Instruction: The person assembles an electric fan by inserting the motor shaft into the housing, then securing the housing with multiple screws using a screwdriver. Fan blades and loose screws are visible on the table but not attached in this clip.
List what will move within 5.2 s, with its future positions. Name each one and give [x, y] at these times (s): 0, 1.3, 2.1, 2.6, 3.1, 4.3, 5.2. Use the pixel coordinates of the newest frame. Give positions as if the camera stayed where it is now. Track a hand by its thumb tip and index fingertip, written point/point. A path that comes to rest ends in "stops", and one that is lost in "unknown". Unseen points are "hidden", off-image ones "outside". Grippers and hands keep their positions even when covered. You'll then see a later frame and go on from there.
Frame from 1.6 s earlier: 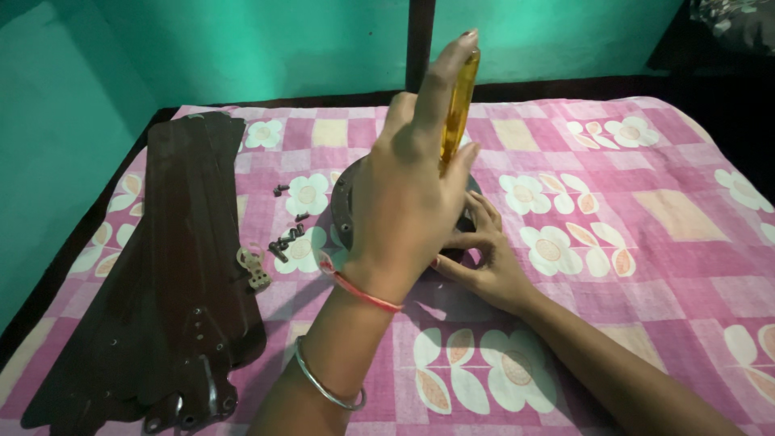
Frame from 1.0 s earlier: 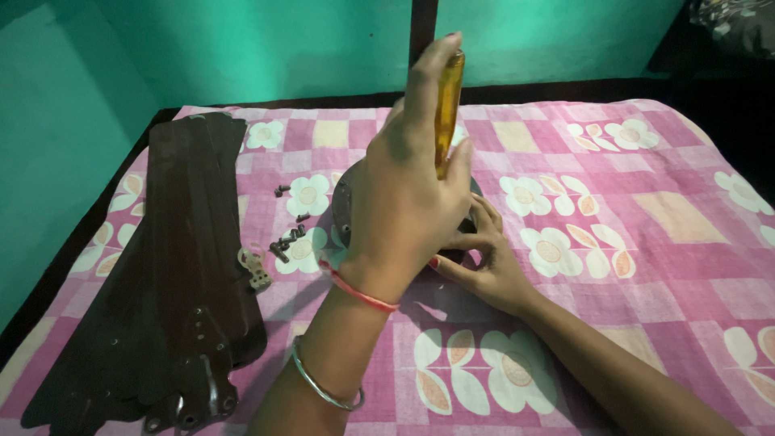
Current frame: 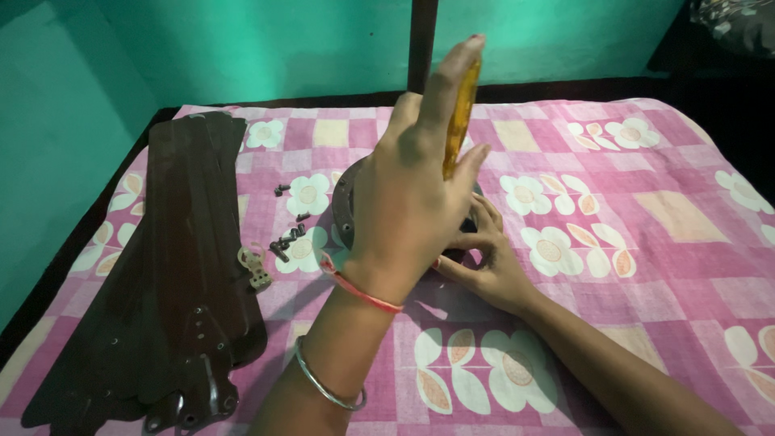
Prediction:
yellow-handled screwdriver: [452, 155] [450, 150] [446, 139] [451, 143] [455, 141] [452, 147] [518, 183]
left hand: [469, 143]/[465, 44] [464, 141]/[456, 49] [462, 133]/[455, 34] [461, 147]/[465, 42] [466, 139]/[467, 36] [471, 141]/[466, 48] [519, 202]/[529, 115]
right hand: [437, 267]/[431, 249] [437, 266]/[433, 248] [439, 269]/[432, 248] [437, 268]/[432, 248] [437, 275]/[432, 248] [435, 274]/[431, 250] [514, 198]/[494, 208]

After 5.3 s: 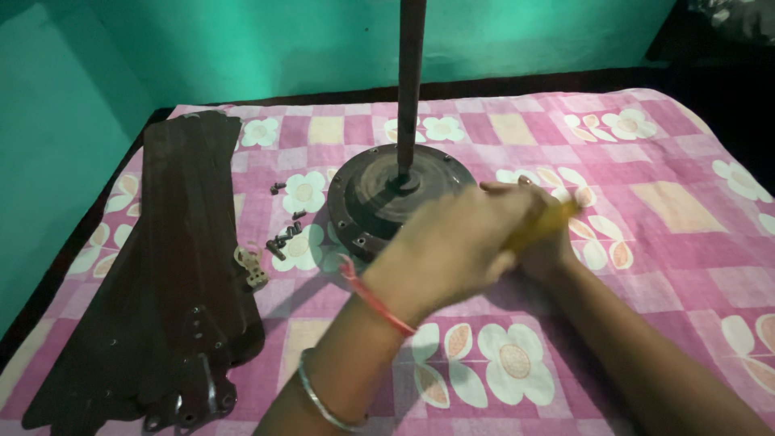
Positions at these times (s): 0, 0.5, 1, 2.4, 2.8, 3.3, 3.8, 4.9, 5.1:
yellow-handled screwdriver: [515, 240] [441, 306] stops
round dark fan motor housing with shaft: [403, 201] [403, 201] [402, 193] [390, 193] [390, 191] [398, 195] stops
left hand: [504, 256]/[517, 218] [413, 200]/[407, 198] [339, 192]/[336, 175] [353, 219]/[333, 205] [347, 212]/[331, 196] [340, 203]/[335, 188] [328, 181]/[328, 169] [337, 205]/[327, 190] [332, 188]/[335, 175]
right hand: [522, 193]/[499, 192] [482, 202]/[479, 187] [478, 197]/[465, 203] [477, 179]/[463, 177] [480, 183]/[468, 177] [473, 205]/[467, 200] [460, 198]/[478, 176] [467, 165]/[455, 158] [465, 187]/[465, 170]

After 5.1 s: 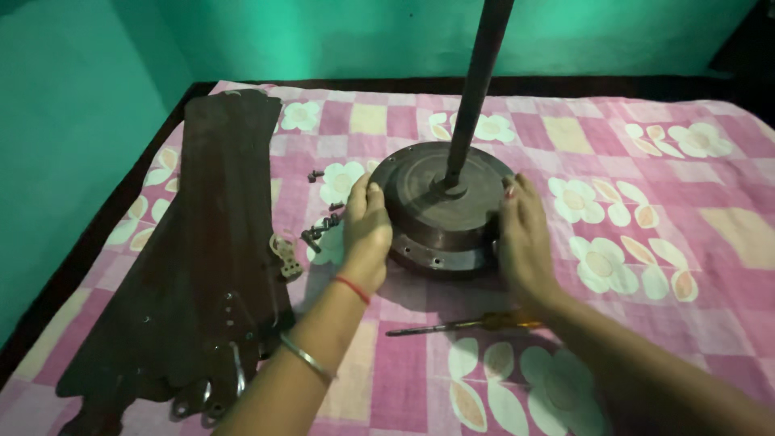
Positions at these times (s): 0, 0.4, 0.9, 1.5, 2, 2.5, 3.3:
left hand: [372, 187]/[375, 173] [385, 218]/[365, 201] [378, 207]/[374, 188] [372, 190]/[370, 173] [373, 193]/[368, 178] [398, 234]/[364, 213] [382, 209]/[347, 195]
right hand: [516, 198]/[515, 179] [521, 174]/[505, 162] [509, 199]/[504, 179] [511, 189]/[511, 170] [511, 201]/[514, 184] [520, 170]/[505, 164] [502, 175]/[505, 152]

